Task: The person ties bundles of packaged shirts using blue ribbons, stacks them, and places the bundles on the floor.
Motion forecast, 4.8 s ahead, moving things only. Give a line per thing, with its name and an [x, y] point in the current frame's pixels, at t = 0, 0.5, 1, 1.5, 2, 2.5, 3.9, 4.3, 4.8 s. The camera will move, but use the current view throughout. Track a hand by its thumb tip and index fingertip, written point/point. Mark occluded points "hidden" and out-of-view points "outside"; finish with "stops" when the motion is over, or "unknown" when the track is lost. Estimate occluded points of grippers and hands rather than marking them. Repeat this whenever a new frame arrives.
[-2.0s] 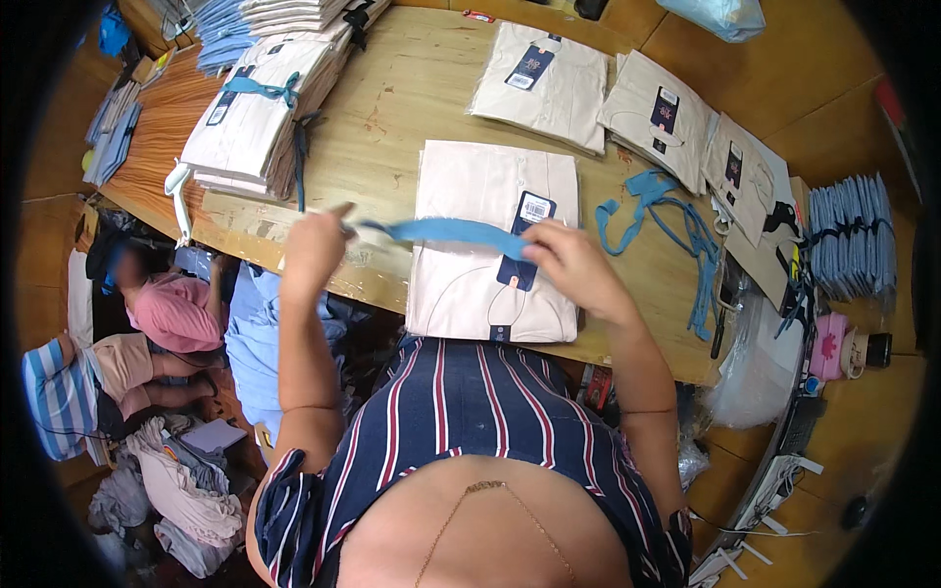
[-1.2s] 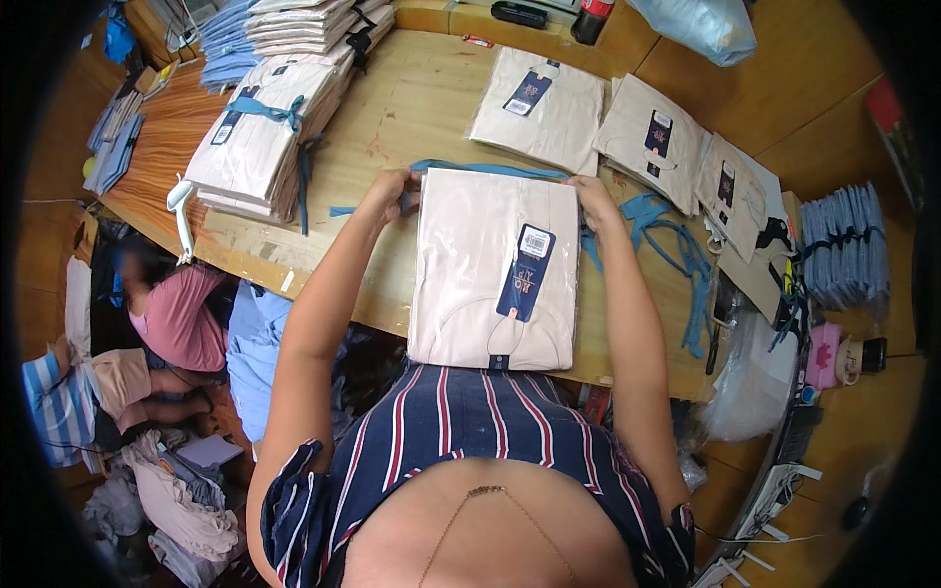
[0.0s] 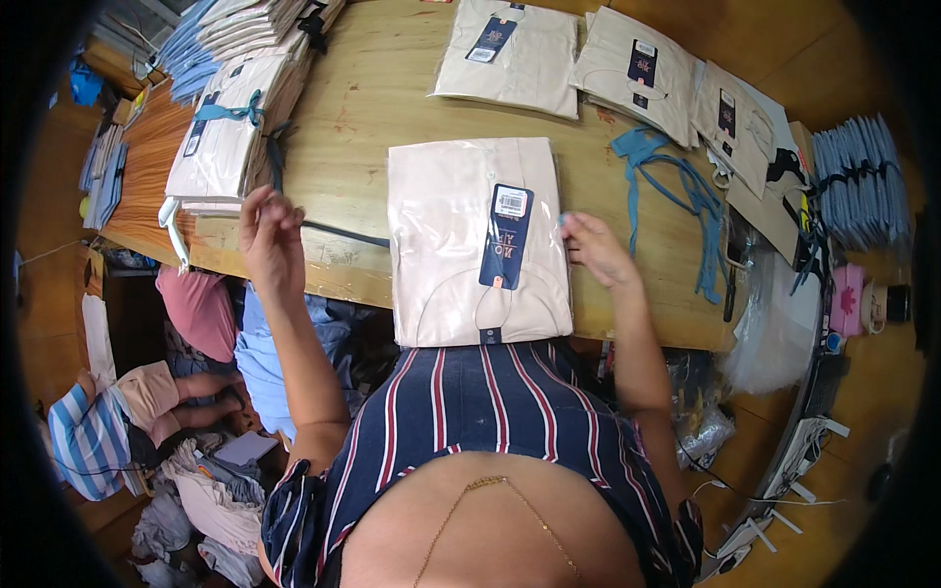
stack of packaged cream shirts: [478, 243] [478, 243] [478, 243] [478, 243] [478, 243] [467, 253] [453, 272] [455, 272] [381, 243]
blue ribbon: [353, 235] [436, 232] [433, 230] [419, 238] [408, 236] [487, 234] [484, 205] [428, 211] [455, 197]
left hand: [279, 213]/[265, 186] [543, 265]/[555, 244] [539, 260]/[537, 258] [525, 269]/[532, 261] [508, 247]/[516, 243] [440, 244]/[431, 240] [452, 163]/[438, 170] [456, 226]/[453, 204] [390, 186]/[382, 194]
right hand: [576, 214]/[570, 230] [570, 257]/[564, 262] [565, 249]/[557, 243] [550, 255]/[539, 243] [547, 234]/[545, 230] [562, 237]/[566, 232] [503, 231]/[526, 235] [464, 225]/[477, 224] [576, 136]/[566, 197]

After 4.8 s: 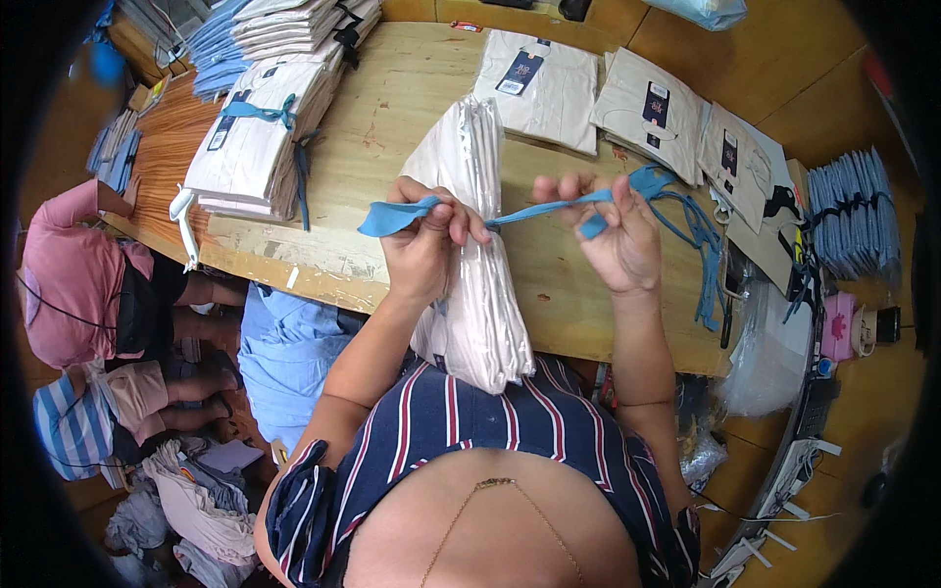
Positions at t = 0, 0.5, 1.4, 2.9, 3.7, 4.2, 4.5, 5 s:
stack of packaged cream shirts: [470, 250] [463, 274] [475, 284] [483, 263] [239, 91] [251, 109] stops
blue ribbon: [507, 219] [518, 249] [536, 275] [495, 256] [233, 69] [269, 101] stops
stack of packaged cream shirts: [538, 88] [538, 88] [538, 88] [538, 88] [538, 88] [538, 88] [541, 84] [477, 215]
left hand: [446, 203]/[434, 210] [505, 215]/[490, 208] [521, 279]/[507, 272] [437, 251]/[398, 216] [157, 223]/[164, 209] [202, 169]/[205, 173] [191, 171]/[181, 191] [416, 235]/[413, 218]
right hand: [618, 174]/[603, 226] [601, 190]/[591, 240] [574, 292]/[576, 288] [538, 265]/[540, 253] [286, 75]/[296, 62] [382, 130]/[374, 99] [533, 120]/[517, 96] [537, 257]/[520, 223]

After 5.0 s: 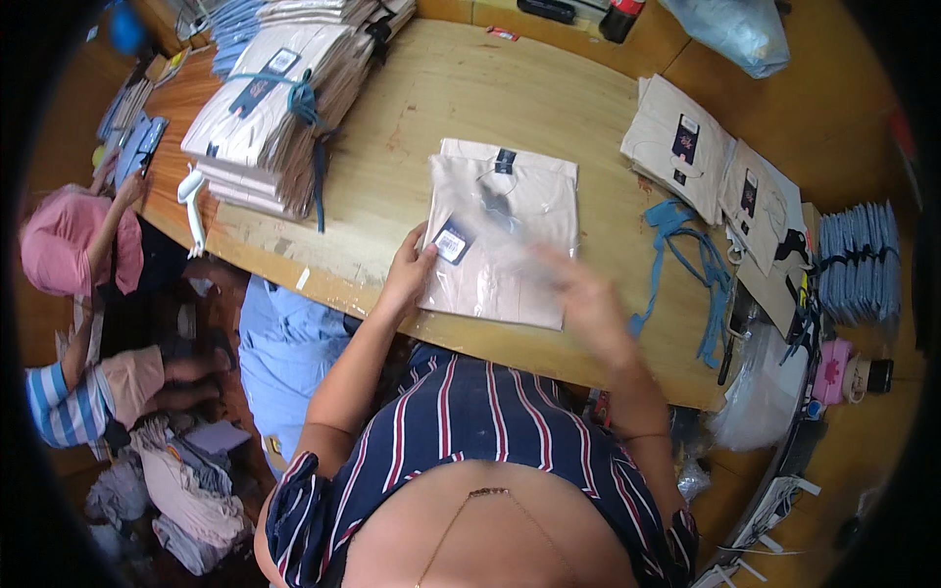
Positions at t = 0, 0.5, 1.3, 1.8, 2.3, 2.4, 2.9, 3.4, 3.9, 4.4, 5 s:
stack of packaged cream shirts: [500, 235] [545, 213] [544, 282] [544, 282] [544, 282] [544, 282] [512, 288] [497, 284] stops
blue ribbon: [659, 243] [659, 243] [595, 325] [532, 158] [422, 291] [426, 280] [415, 256] [473, 268] [521, 295] [465, 265] [476, 268]
left hand: [434, 247]/[432, 228] [422, 226]/[433, 229] [537, 356]/[538, 351] [454, 148]/[461, 160] [412, 305]/[404, 309] [421, 292]/[422, 298] [365, 202]/[360, 165] [583, 316]/[588, 303] [577, 304]/[576, 310] [557, 307]/[564, 298] [580, 284]/[570, 278]
right hand: [558, 287]/[545, 252] [562, 275]/[548, 245] [663, 315]/[659, 303] [606, 173]/[598, 174] [614, 291]/[609, 304] [611, 284]/[604, 296] [553, 298]/[561, 285] [593, 327]/[584, 318] [604, 312]/[598, 305] [575, 285]/[564, 279] [599, 325]/[595, 332]

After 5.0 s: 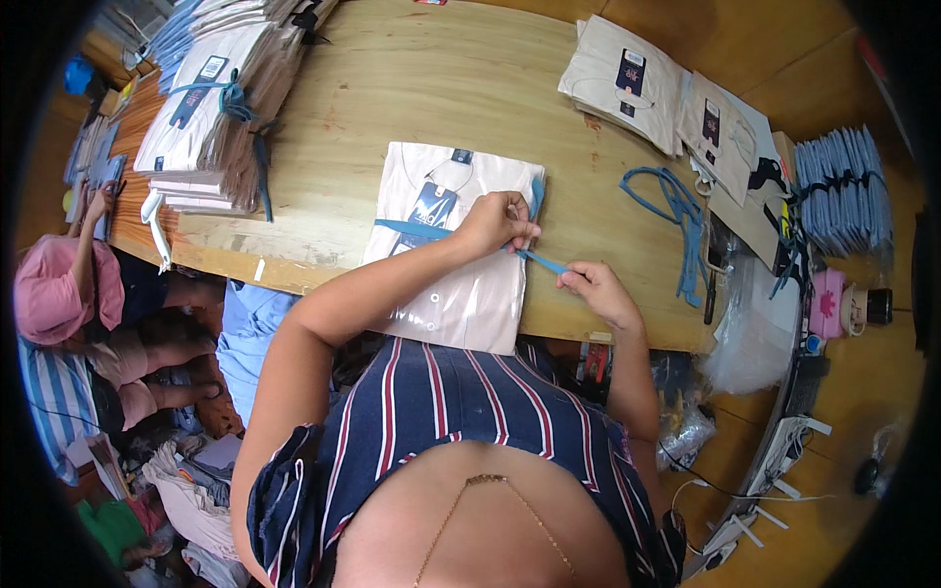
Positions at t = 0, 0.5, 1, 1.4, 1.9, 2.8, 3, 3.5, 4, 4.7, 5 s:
stack of packaged cream shirts: [453, 243] [453, 243] [453, 243] [453, 243] [453, 243] [454, 243] [453, 244] [387, 180] [170, 101] [186, 79] [186, 79]
blue ribbon: [426, 231] [423, 227] [431, 233] [430, 223] [444, 215] [465, 233] [465, 234] [419, 164] [187, 77] [194, 66] [194, 66]
left hand: [533, 232]/[522, 226] [526, 244]/[519, 243] [522, 263]/[526, 249] [519, 243]/[517, 231] [485, 238]/[476, 224] [422, 255]/[401, 230] [423, 256]/[402, 231] [282, 231]/[295, 198] [146, 170]/[142, 183] [169, 144]/[141, 158] [300, 158]/[263, 144]
right hand: [561, 272]/[558, 280] [542, 245]/[538, 238] [552, 235]/[543, 229] [529, 227]/[525, 223] [555, 215]/[555, 206] [526, 249]/[524, 223] [523, 252]/[521, 224] [471, 213]/[473, 173] [221, 85]/[243, 57] [641, 121]/[652, 102] [650, 120]/[669, 137]

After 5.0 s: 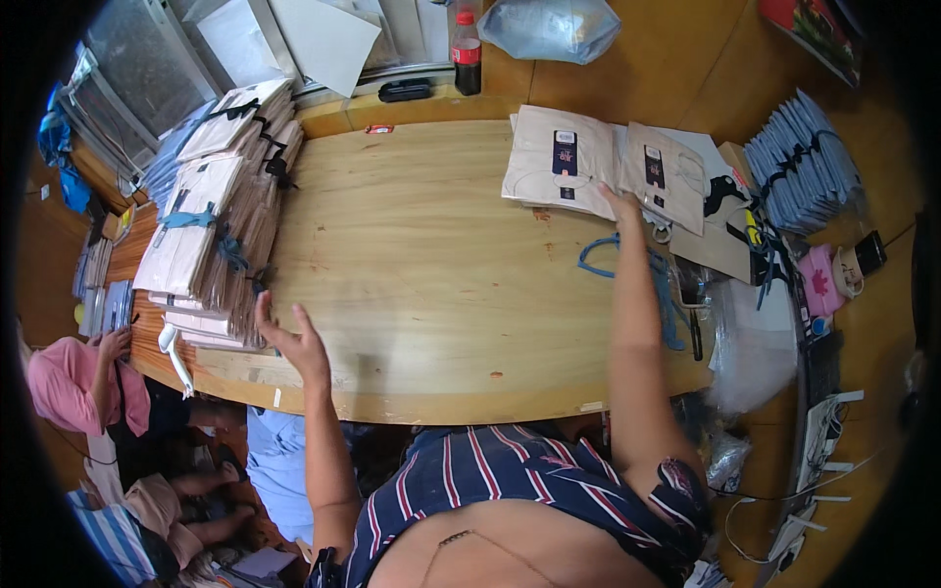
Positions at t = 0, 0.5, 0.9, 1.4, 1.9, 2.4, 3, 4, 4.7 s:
stack of packaged cream shirts: [560, 162] [491, 212] [456, 338] [442, 332] [446, 333] [449, 326] [463, 330] stops
blue ribbon: [659, 276] [659, 276] [659, 276] [659, 276] [659, 276] [659, 276] [659, 276] [487, 312] [478, 299]
left hand: [294, 306]/[262, 296] [384, 268]/[373, 255] [414, 338]/[399, 331] [461, 360]/[445, 345] [403, 328]/[409, 333] [520, 401]/[523, 343] [416, 357]/[393, 330] [432, 327]/[435, 331] [440, 308]/[437, 303]
right hand: [598, 188]/[622, 195] [533, 243]/[547, 228] [531, 357]/[555, 318] [632, 332]/[635, 301] [699, 319]/[710, 283] [582, 333]/[586, 310] [510, 323]/[521, 301] [527, 308]/[514, 302] [503, 299]/[507, 297]

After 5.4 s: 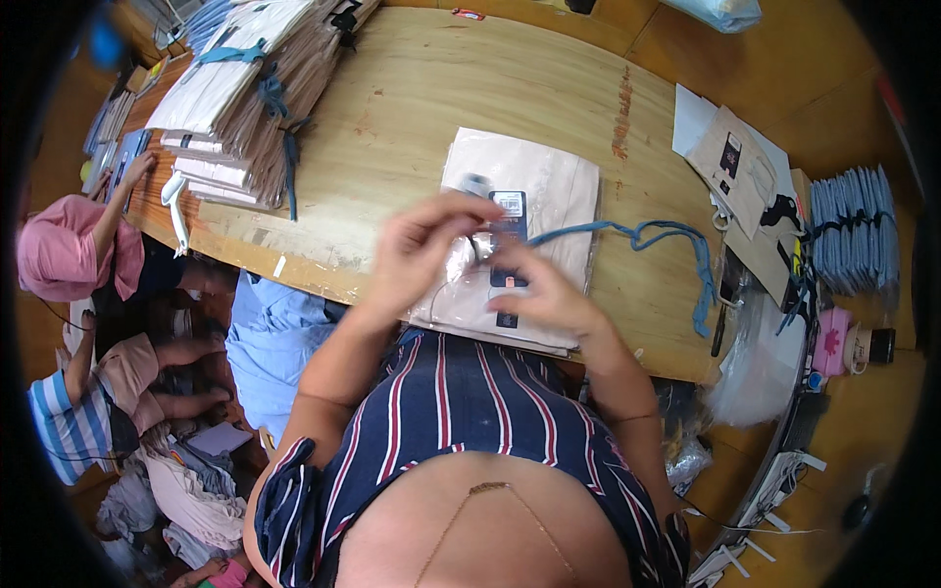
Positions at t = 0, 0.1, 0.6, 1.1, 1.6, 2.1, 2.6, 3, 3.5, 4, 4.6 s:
stack of packaged cream shirts: [510, 238] [510, 238] [510, 238] [508, 245] [503, 247] [483, 260] [472, 255] stops
blue ribbon: [551, 235] [437, 239] [531, 239] [422, 191] [401, 232] [418, 228] [456, 261] [485, 236] [484, 227] [488, 217] [460, 225]
left hand: [467, 216]/[489, 215] [356, 203]/[366, 184] [443, 232]/[430, 248] [445, 158]/[453, 167] [382, 238]/[397, 237] [375, 198]/[370, 201] [560, 274]/[572, 276] [585, 281]/[586, 268] [584, 273]/[581, 264] [559, 259]/[560, 252] [554, 254]/[552, 246]
right hand: [492, 308]/[485, 248] [518, 288]/[509, 272] [634, 243]/[632, 245] [578, 164]/[564, 166] [611, 256]/[595, 274] [536, 284]/[556, 246] [584, 301]/[584, 302] [596, 259]/[591, 242] [593, 241]/[594, 229] [604, 242]/[607, 235] [571, 292]/[569, 288]

